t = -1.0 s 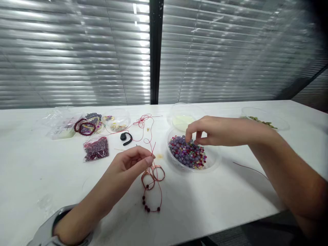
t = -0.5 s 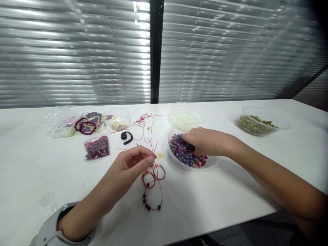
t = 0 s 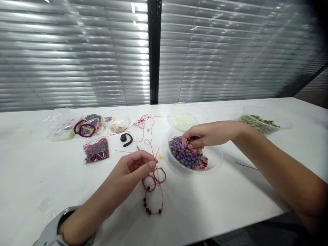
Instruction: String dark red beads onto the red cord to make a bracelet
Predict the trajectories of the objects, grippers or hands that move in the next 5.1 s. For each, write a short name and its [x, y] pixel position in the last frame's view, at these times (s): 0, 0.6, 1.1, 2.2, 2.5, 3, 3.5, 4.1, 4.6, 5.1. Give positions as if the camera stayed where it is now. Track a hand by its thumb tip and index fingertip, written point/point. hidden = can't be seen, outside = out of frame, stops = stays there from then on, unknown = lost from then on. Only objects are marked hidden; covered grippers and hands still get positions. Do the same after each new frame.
red cord strung with dark red beads: [147, 208] [147, 209] [147, 209] [147, 209] [147, 209] [147, 209] [147, 209] [145, 210] [141, 211] [136, 215]
left hand: [159, 161]/[156, 168] [161, 162]/[158, 168] [161, 162]/[159, 170] [162, 164]/[159, 171] [162, 164]/[159, 171] [162, 164]/[159, 172] [160, 163]/[159, 169] [148, 154]/[146, 164] [154, 157]/[151, 172] [155, 161]/[152, 174]
right hand: [190, 148]/[192, 152] [184, 146]/[173, 152] [186, 143]/[172, 150] [186, 142]/[172, 145] [190, 141]/[173, 145] [191, 141]/[171, 131] [183, 134]/[172, 130] [164, 138]/[160, 147] [160, 147]/[164, 157] [161, 148]/[162, 144]

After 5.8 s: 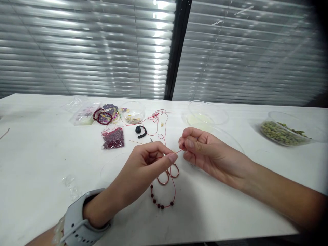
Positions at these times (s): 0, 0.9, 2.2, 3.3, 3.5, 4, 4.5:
dark red bead: [183, 146] [182, 147] [182, 146] [180, 149] [180, 148] [180, 148] [179, 152]
right hand: [184, 144]/[185, 138] [183, 150]/[186, 138] [181, 146]/[187, 139] [179, 152]/[186, 143] [180, 153]/[187, 142] [179, 152]/[186, 142] [179, 159]/[186, 147]

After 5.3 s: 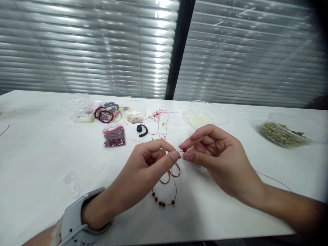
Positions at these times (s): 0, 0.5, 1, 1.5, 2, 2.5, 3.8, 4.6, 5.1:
dark red bead: [184, 150] [182, 153] [183, 157] [183, 161] [179, 154] hidden hidden hidden hidden
left hand: [180, 153]/[178, 166] [182, 155]/[180, 168] [187, 163]/[190, 173] [184, 160]/[183, 173] [181, 152]/[180, 165] [184, 155]/[182, 168] [178, 150]/[176, 159] [177, 151]/[173, 162] [177, 148]/[173, 162]
right hand: [184, 157]/[193, 142] [182, 162]/[191, 144] [182, 160]/[184, 161] [185, 160]/[183, 158] [183, 153]/[184, 154] [187, 155]/[187, 162] [190, 146]/[183, 149] [183, 147]/[186, 142] [181, 150]/[184, 144]

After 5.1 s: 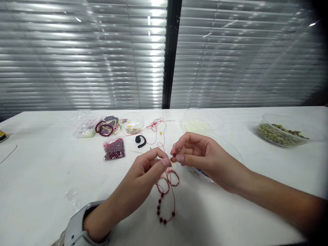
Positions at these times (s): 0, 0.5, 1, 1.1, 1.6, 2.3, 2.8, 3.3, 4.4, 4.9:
left hand: [171, 157]/[169, 171] [171, 157]/[170, 169] [171, 156]/[169, 170] [171, 156]/[169, 169] [171, 157]/[169, 170] [173, 156]/[171, 170] [175, 158]/[172, 173] [175, 159]/[173, 173] [174, 159]/[176, 165] [172, 159]/[174, 167]
right hand: [174, 159]/[177, 152] [175, 154]/[181, 153] [174, 156]/[181, 152] [175, 156]/[181, 152] [175, 156]/[182, 152] [175, 161]/[181, 154] [175, 158]/[180, 144] [176, 160]/[182, 142] [188, 144]/[193, 138] [213, 152]/[208, 155]

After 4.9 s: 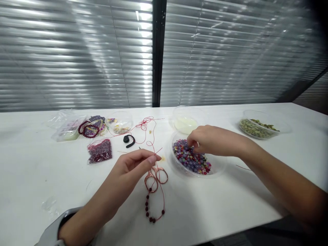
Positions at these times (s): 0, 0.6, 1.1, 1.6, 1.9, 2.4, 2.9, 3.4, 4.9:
dark red bead: hidden hidden [176, 143] [166, 148] [165, 150] [165, 150] [164, 152] [163, 151] hidden
left hand: [158, 157]/[161, 165] [161, 159]/[162, 167] [155, 156]/[157, 167] [157, 158]/[157, 173] [158, 159]/[158, 174] [159, 159]/[160, 173] [160, 160]/[159, 175] [158, 159]/[158, 172] [160, 155]/[171, 162]
right hand: [199, 148]/[195, 151] [194, 147]/[191, 153] [178, 143]/[171, 145] [165, 150]/[160, 148] [163, 152]/[160, 150] [163, 154]/[160, 151] [163, 155]/[161, 152] [163, 155]/[159, 151] [169, 157]/[148, 164]

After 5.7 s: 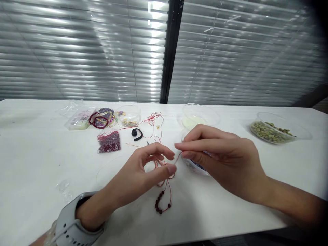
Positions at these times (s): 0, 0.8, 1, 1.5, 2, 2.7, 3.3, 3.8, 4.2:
red cord strung with dark red beads: [157, 206] [154, 205] [151, 211] [151, 211] [150, 211] [151, 210] stops
dark red bead: hidden [174, 148] [175, 148] [174, 150] [173, 152] [172, 159] [175, 168] [178, 176] [180, 183]
left hand: [177, 165]/[175, 160] [162, 155]/[158, 164] [168, 155]/[166, 168] [164, 160]/[161, 173] [165, 160]/[164, 172] [173, 160]/[169, 176] [180, 164]/[184, 175] [182, 187]/[175, 191] [181, 184]/[173, 193]
right hand: [183, 152]/[170, 150] [175, 151]/[172, 136] [175, 151]/[174, 135] [174, 154]/[174, 135] [174, 158]/[173, 137] [175, 161]/[173, 141] [187, 161]/[199, 185] [193, 180]/[208, 206] [187, 180]/[209, 191]

